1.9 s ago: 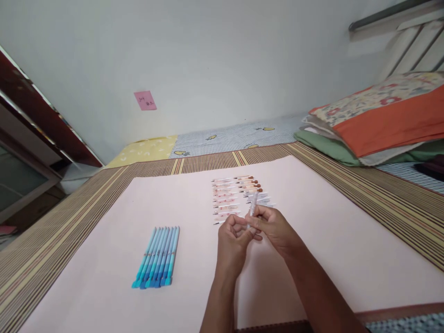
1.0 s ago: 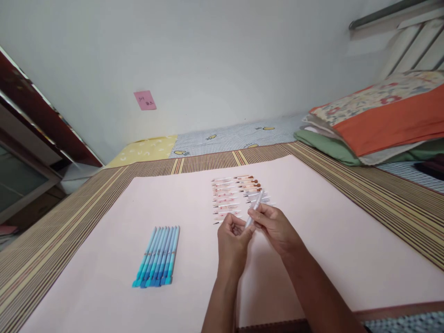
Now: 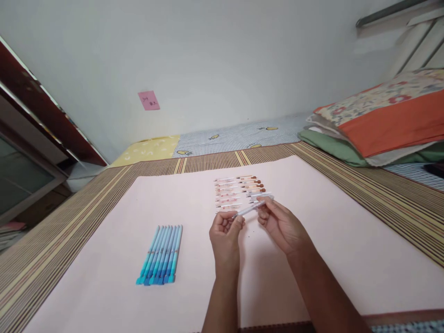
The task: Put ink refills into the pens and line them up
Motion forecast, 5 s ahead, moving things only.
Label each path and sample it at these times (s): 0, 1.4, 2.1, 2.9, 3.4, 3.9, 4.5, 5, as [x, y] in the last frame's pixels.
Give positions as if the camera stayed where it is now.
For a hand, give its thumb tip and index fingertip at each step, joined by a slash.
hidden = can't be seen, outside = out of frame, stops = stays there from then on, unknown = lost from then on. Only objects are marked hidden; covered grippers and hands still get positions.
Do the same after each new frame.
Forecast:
white gel pen: [253, 207] [253, 208] [254, 210] hidden hidden [182, 256] stops
left hand: [242, 215]/[237, 215] [236, 214]/[231, 217] [235, 213]/[230, 217] [210, 207]/[198, 205] [257, 218]/[254, 221] [256, 222]/[255, 225] [255, 221]/[256, 225] [200, 206]/[202, 208]
right hand: [264, 199]/[259, 200] [278, 193]/[259, 198] [281, 195]/[256, 201] [213, 249]/[222, 253] unknown

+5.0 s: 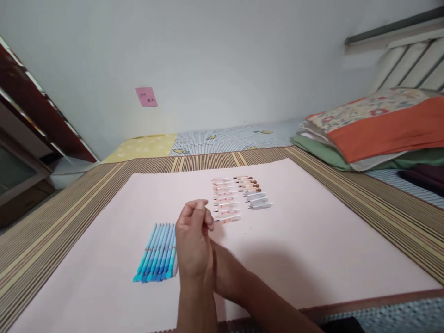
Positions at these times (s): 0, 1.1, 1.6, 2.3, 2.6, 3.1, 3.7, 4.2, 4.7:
white gel pen with clip barrel: [262, 206] [267, 215] [268, 222] [277, 219] [277, 219] [273, 223] [268, 225] stops
translucent white pen front section: hidden [257, 207] [258, 213] [252, 219] [246, 214] [236, 212] [233, 210] [238, 211] [238, 209]
thin white ink refill: hidden [257, 218] [256, 224] [260, 225] [260, 225] [260, 226] [263, 218] [267, 212] [275, 201]
left hand: [204, 201]/[205, 204] [214, 204]/[212, 206] [223, 208]/[220, 210] [246, 218]/[242, 213] [248, 215]/[248, 217] [239, 212]/[237, 214] [237, 212]/[234, 210] [243, 214]/[238, 210] [239, 211]/[237, 212]
right hand: [199, 266]/[193, 254] [275, 218]/[260, 209] [267, 218]/[263, 218] [263, 222]/[257, 219] [267, 208]/[262, 202] [285, 223]/[279, 223] [282, 220]/[278, 223] [284, 223]/[277, 220] [275, 208]/[274, 211]

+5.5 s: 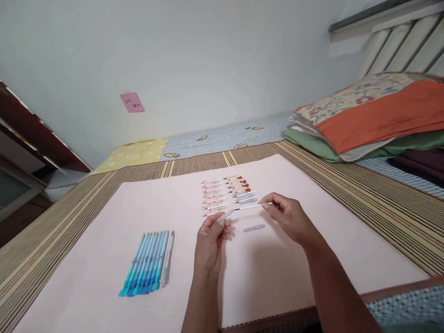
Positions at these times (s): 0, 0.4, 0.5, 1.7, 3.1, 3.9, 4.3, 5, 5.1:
white gel pen with clip barrel: [254, 228] [254, 228] [254, 228] hidden [244, 210] [248, 205] [241, 214] [233, 216] [233, 215]
translucent white pen front section: [225, 216] [227, 222] [228, 222] [241, 242] [226, 230] [239, 234] [236, 232] [230, 231] [229, 229]
thin white ink refill: [251, 207] [245, 213] [244, 213] [241, 222] [225, 217] [242, 222] [238, 225] hidden hidden
left hand: [227, 220]/[223, 215] [234, 224]/[231, 218] [235, 224]/[233, 219] [246, 232]/[253, 231] [238, 223]/[240, 231] [246, 229]/[251, 237] [244, 229]/[242, 229] [238, 225]/[237, 229] [236, 223]/[233, 226]
right hand: [263, 204]/[262, 208] [260, 205]/[253, 207] [259, 205]/[250, 207] [240, 211]/[232, 203] [237, 216]/[236, 216] [243, 210]/[241, 209] [237, 216]/[237, 218] [227, 216]/[240, 222] [225, 214]/[239, 222]

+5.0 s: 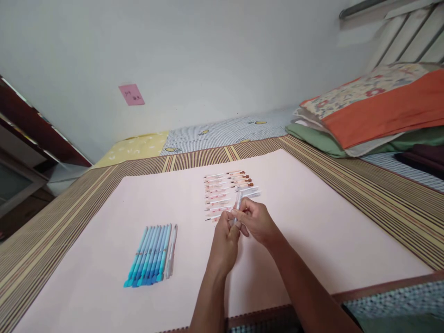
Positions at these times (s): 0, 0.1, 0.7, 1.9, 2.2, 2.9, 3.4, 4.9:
translucent white pen front section: [234, 225] [233, 223] [238, 233] [241, 226] [242, 225] [239, 223] [241, 231] [243, 231]
left hand: [241, 219]/[240, 223] [240, 217]/[236, 221] [242, 214]/[245, 211] [249, 222]/[229, 199] [235, 211]/[242, 219] [253, 226]/[236, 227] [242, 221]/[247, 227] [244, 220]/[245, 228]
right hand: [231, 210]/[243, 216] [229, 208]/[242, 216] [236, 212]/[230, 214] [233, 211]/[238, 218] [238, 205]/[242, 213] [234, 207]/[240, 217] [239, 203]/[237, 212] [237, 199]/[237, 208]

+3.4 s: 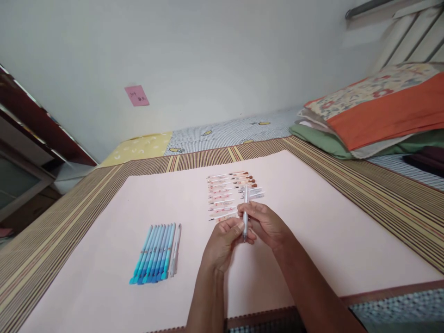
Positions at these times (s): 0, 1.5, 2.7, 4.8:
left hand: [247, 222]/[252, 227] [249, 221]/[250, 228] [243, 222]/[253, 226] [260, 220]/[262, 218]
right hand: [244, 204]/[241, 212] [242, 200]/[241, 208] [246, 199]/[248, 182] unknown

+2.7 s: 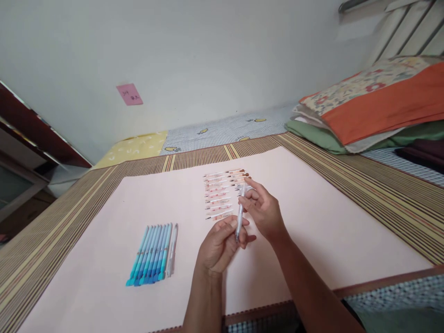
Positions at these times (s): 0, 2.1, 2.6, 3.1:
white gel pen with clip barrel: [240, 216] hidden hidden [175, 254]
left hand: [238, 220]/[248, 224] [254, 217]/[256, 215] [252, 221]/[257, 219] [251, 221]/[257, 218]

